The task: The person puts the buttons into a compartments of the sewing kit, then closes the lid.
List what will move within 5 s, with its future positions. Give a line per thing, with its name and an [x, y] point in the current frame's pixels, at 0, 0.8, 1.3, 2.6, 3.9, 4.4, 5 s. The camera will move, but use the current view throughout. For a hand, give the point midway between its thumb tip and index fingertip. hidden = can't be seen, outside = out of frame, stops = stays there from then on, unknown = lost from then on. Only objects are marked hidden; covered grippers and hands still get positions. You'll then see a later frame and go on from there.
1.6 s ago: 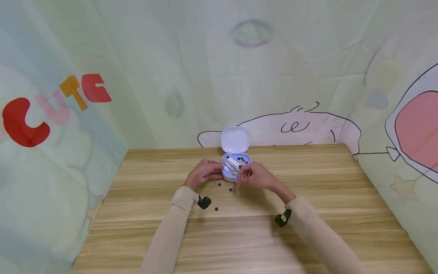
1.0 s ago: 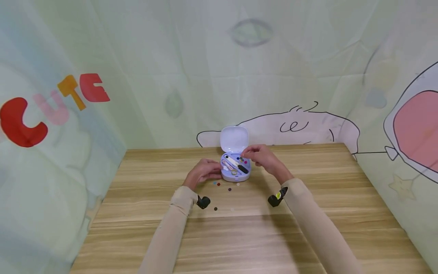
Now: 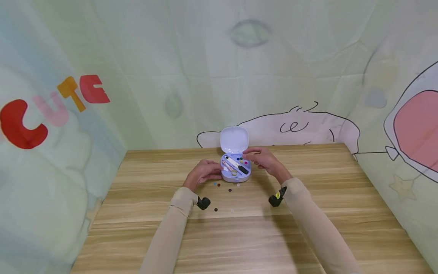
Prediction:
translucent white button: [232, 210] [232, 210] [232, 210] [231, 210] [246, 155] [244, 152] hidden
right hand: [234, 155] [226, 179] [223, 202] [224, 210] [238, 155] [236, 151] [233, 153]

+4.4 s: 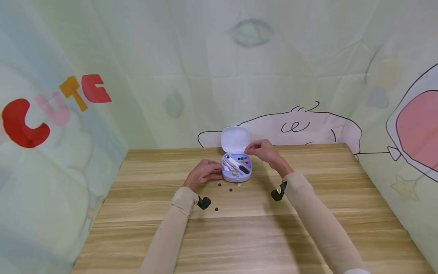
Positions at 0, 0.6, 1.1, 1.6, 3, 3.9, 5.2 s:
black button: [216, 209] [216, 209] [216, 209] [216, 209] [217, 210] [222, 202] [242, 148]
right hand: [237, 151] [233, 153] [223, 169] [214, 188] [210, 209] [216, 200] [234, 148]

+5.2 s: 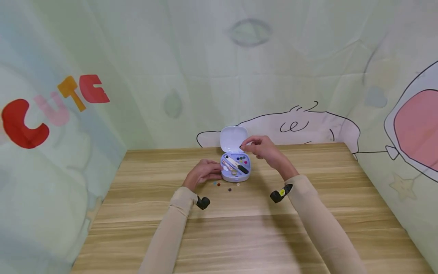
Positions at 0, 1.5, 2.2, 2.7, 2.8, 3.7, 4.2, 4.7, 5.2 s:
dark purple button: [229, 190] [229, 190] [229, 190] [229, 190] [229, 190] [230, 189] [233, 191] [234, 194] [237, 183]
right hand: [233, 148] [232, 155] [222, 182] [221, 190] [221, 190] [222, 191] [225, 192] [226, 195] [228, 183]

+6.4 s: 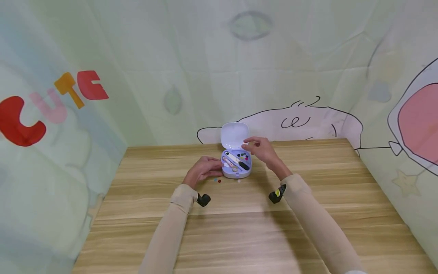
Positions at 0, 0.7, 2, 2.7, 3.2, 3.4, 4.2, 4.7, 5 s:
pale pink button: [239, 181] [239, 181] [240, 182] [242, 182] [243, 182] [244, 183] [247, 185] [245, 186] [246, 174]
right hand: [235, 144] [230, 166] [233, 185] [237, 186] [235, 185] [236, 184] [239, 185] [238, 184] [237, 175]

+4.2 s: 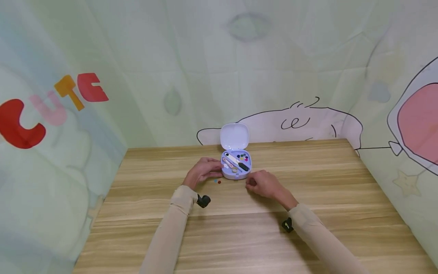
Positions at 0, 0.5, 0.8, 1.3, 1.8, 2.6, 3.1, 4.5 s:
pale pink button: [246, 186] [244, 186] [245, 175] [244, 152] [246, 143] hidden hidden hidden
right hand: [238, 185] [237, 184] [236, 176] [237, 151] [238, 142] [239, 142] [239, 148] [241, 160]

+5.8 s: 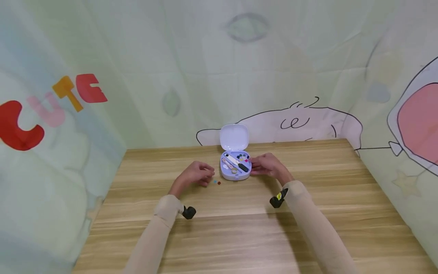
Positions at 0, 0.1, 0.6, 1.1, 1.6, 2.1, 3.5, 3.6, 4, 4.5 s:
light blue button: [215, 182] [215, 182] [215, 182] [215, 183] [218, 176] [230, 156] [236, 148] stops
left hand: [206, 171] [206, 175] [208, 181] [208, 185] [211, 175] [222, 157] [218, 148] [216, 150] [214, 157] [224, 149]

